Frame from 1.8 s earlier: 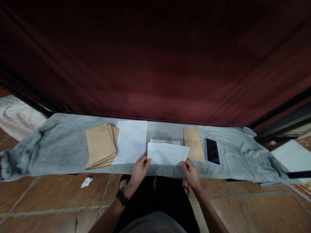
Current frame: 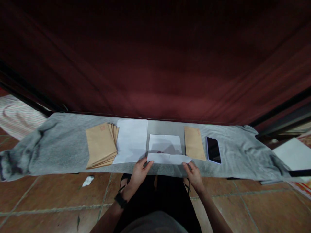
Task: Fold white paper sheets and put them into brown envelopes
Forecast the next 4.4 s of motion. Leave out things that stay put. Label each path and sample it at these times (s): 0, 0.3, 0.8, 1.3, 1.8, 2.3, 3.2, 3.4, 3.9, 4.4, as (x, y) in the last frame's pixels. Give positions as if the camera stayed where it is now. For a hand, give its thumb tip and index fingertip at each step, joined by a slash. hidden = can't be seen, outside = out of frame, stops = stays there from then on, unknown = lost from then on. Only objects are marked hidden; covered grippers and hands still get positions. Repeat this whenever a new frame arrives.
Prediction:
left hand: (152, 162)/(153, 161) (152, 160)/(152, 160) (150, 160)/(151, 162) (148, 154)/(150, 156) (148, 155)/(148, 153) (149, 155)/(151, 150) (168, 156)/(165, 146) (163, 157)/(161, 147) (160, 159)/(159, 148) (162, 156)/(161, 146)
right hand: (184, 164)/(181, 162) (183, 163)/(181, 159) (184, 162)/(181, 161) (180, 154)/(180, 158) (181, 156)/(182, 150) (179, 157)/(180, 150) (169, 160)/(168, 149) (168, 159)/(169, 148) (169, 158)/(174, 149) (168, 158)/(170, 148)

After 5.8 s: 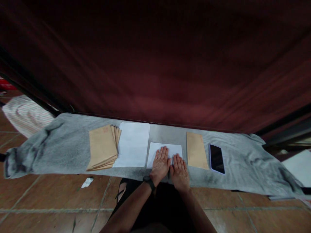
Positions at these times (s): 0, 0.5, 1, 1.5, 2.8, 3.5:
left hand: (169, 159)/(168, 149) (164, 161)/(161, 150) (161, 170)/(161, 159) (159, 173)/(159, 160) (164, 178)/(166, 166) (165, 180)/(167, 167)
right hand: (171, 167)/(175, 156) (171, 167)/(175, 156) (171, 167)/(176, 156) (168, 174)/(172, 162) (170, 168)/(170, 159) (168, 160)/(169, 151)

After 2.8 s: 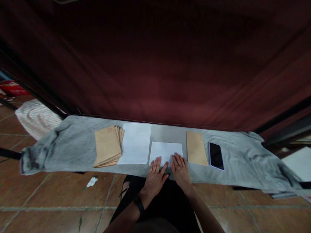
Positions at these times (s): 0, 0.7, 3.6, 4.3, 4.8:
left hand: (165, 174)/(168, 163) (167, 176)/(168, 163) (169, 177)/(168, 163) (174, 160)/(171, 150) (163, 156)/(160, 146)
right hand: (171, 165)/(171, 156) (169, 158)/(170, 149) (173, 167)/(171, 158) (172, 169)/(168, 158) (170, 168)/(175, 156)

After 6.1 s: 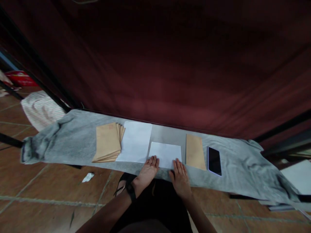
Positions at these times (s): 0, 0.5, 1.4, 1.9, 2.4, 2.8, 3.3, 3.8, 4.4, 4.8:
left hand: (154, 168)/(159, 161) (155, 165)/(161, 162) (155, 147)/(154, 148) (158, 149)/(155, 142) (158, 156)/(158, 144) (157, 156)/(159, 145) (166, 164)/(167, 154) (171, 169)/(168, 157) (169, 170)/(168, 158) (166, 172)/(163, 159)
right hand: (170, 173)/(174, 162) (172, 168)/(170, 160) (179, 146)/(179, 148) (180, 155)/(179, 158) (178, 162)/(179, 156) (171, 158)/(169, 151) (170, 156)/(169, 149) (164, 149)/(163, 142) (169, 159)/(168, 150) (173, 164)/(175, 154)

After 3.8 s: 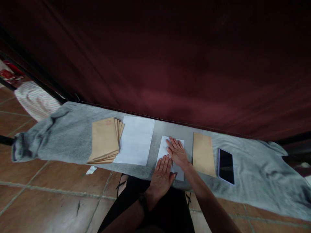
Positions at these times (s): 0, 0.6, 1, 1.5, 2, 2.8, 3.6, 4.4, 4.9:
white paper sheet with creases: (171, 157) (172, 155) (171, 157) (171, 158) (171, 159) (145, 160) (145, 179) (166, 166) (169, 159)
left hand: (175, 173)/(172, 160) (173, 174)/(172, 160) (169, 177)/(167, 162) (163, 171)/(162, 161) (160, 164)/(163, 162) (139, 175)/(147, 171) (126, 170)/(130, 169) (150, 156)/(149, 157) (154, 153)/(154, 154)
right hand: (168, 149)/(167, 141) (173, 162)/(172, 151) (177, 168)/(180, 157) (177, 171)/(180, 159) (174, 178)/(177, 165) (166, 155)/(144, 155) (158, 163)/(158, 163) (171, 145)/(169, 145) (173, 140)/(169, 136)

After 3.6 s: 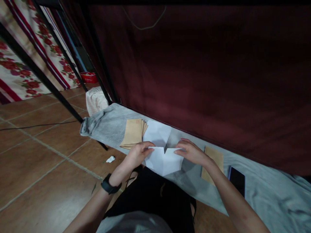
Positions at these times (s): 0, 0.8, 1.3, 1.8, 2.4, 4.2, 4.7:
white paper sheet with creases: (164, 161) (178, 161) (180, 159) (182, 158) (179, 156) stops
loose bunch of white paper sheets: hidden hidden hidden hidden (50, 138) (99, 116) (104, 118)
left hand: (153, 149)/(155, 150) (168, 149)/(166, 151) (169, 151)/(169, 152) (169, 157)/(169, 157) (168, 160)/(170, 160) (93, 107)/(90, 114) unknown
right hand: (175, 152)/(175, 153) (185, 145)/(183, 146) (187, 144)/(183, 140) (185, 171)/(183, 162) (174, 163)/(173, 156) (172, 179)/(176, 164) (174, 173)/(174, 162)

